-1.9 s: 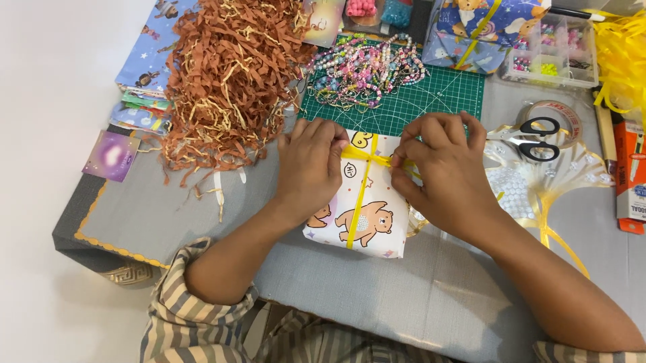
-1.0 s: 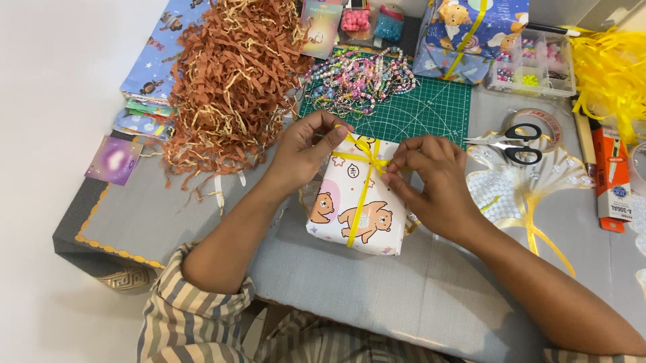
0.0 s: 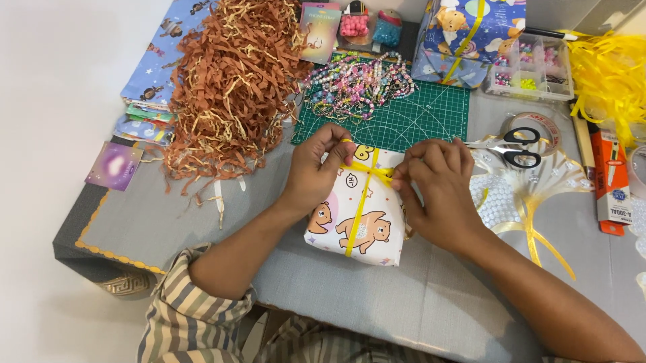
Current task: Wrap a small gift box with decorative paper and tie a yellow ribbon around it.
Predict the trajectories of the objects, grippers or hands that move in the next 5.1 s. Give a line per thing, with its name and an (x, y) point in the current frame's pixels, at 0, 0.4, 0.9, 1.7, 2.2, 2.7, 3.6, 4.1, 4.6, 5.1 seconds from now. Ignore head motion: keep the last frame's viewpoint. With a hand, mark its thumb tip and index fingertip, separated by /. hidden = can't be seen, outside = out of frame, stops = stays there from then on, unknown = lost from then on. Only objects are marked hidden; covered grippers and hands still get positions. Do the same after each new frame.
left hand: (351, 144)/(352, 149) (364, 161)/(351, 138) (367, 173)/(367, 167) (365, 174)/(367, 163) (357, 171)/(357, 159) (353, 170)/(355, 158) (362, 160)/(360, 158) (351, 146)/(350, 143) (344, 169)/(338, 137) (355, 170)/(353, 159)
right hand: (398, 181)/(399, 182) (392, 186)/(394, 183) (389, 189)/(388, 186) (388, 194)/(389, 194) (380, 193)/(391, 172) (368, 175)/(372, 168) (368, 174)/(372, 169) (370, 173)/(373, 170) (397, 200)/(401, 193) (386, 178)/(388, 178)

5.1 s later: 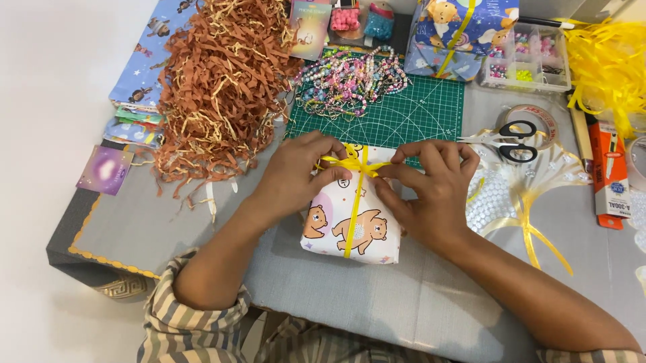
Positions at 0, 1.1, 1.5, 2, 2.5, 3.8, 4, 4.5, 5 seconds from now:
black-handled scissors: (503, 141) (503, 141) (503, 141) (503, 141) (503, 141) (512, 127) (467, 204) (423, 227) (423, 221)
left hand: (348, 168)/(346, 157) (349, 164)/(349, 160) (349, 158)/(350, 156) (347, 157)/(346, 157) (306, 138)/(324, 113) (391, 158)/(383, 156) (391, 172)/(384, 168) (391, 179)/(391, 176) (396, 187)/(398, 184)
right hand: (379, 176)/(382, 175) (378, 180)/(373, 169) (377, 177)/(372, 174) (380, 175)/(375, 174) (419, 158)/(410, 133) (505, 147)/(504, 142) (480, 203)/(442, 235) (439, 229)/(406, 270) (434, 224)/(407, 260)

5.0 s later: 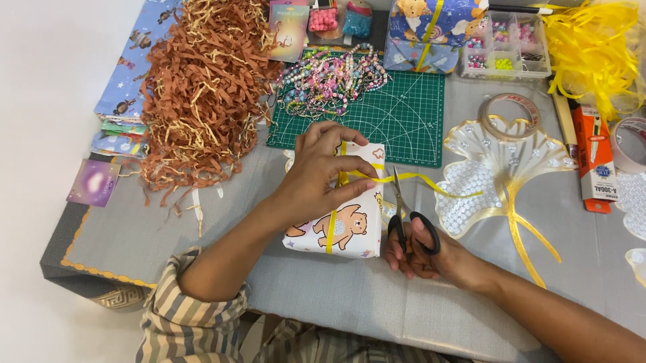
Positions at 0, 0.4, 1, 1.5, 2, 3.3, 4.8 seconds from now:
white bear-print gift box: (335, 202) (335, 202) (335, 202) (335, 202) (335, 202) (335, 202) (373, 160)
yellow ribbon with bow: (344, 176) (343, 177) (342, 177) (342, 177) (342, 166) (341, 161) (369, 155)
black-handled scissors: (404, 215) (408, 217) (411, 216) (411, 217) (427, 213) (541, 184) (543, 177)
short yellow ribbon offcut: hidden hidden hidden hidden (429, 181) (541, 176) (538, 172)
left hand: (372, 181)/(374, 179) (370, 180)/(374, 180) (368, 179)/(371, 179) (367, 179)/(371, 178) (359, 163)/(367, 134) (297, 156)/(278, 163) (322, 156)/(323, 148)
right hand: (415, 217)/(393, 255) (413, 218)/(395, 254) (414, 218)/(400, 254) (413, 220)/(401, 255) (429, 225)/(414, 242) (542, 165)/(559, 156) (389, 217)/(399, 155)

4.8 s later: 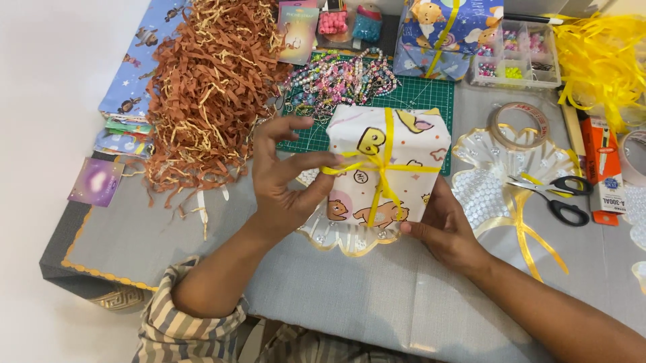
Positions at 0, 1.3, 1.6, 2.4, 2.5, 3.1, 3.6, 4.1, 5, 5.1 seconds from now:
white bear-print gift box: (384, 169) (377, 169) (383, 177) (367, 139) (364, 134) outside outside outside outside outside
yellow ribbon with bow: (382, 165) (372, 176) (379, 166) (362, 112) (359, 106) outside outside outside outside outside
left hand: (335, 166)/(337, 159) (379, 219)/(319, 132) (367, 200)/(341, 130) (356, 184)/(341, 128) (352, 181)/(339, 126) (327, 163)/(330, 131) (330, 165)/(331, 131) (333, 165)/(334, 133) (341, 161)/(331, 133) (339, 158)/(325, 131)
right hand: (398, 228)/(409, 164) (393, 233)/(409, 170) (403, 241)/(415, 174) (404, 207)/(415, 138) (405, 192)/(418, 130) outside outside outside (423, 88)/(407, 41) (405, 124)/(394, 87)

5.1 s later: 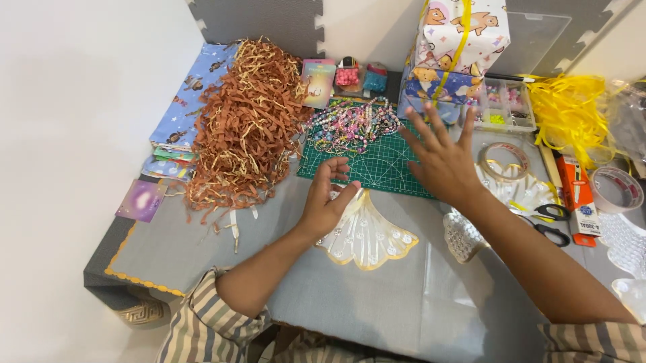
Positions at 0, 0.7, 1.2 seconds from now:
left hand: (357, 184)/(345, 161) (340, 175)/(336, 163) (334, 175)/(335, 169)
right hand: (409, 158)/(400, 129) (415, 145)/(428, 109) (342, 149)/(344, 139)

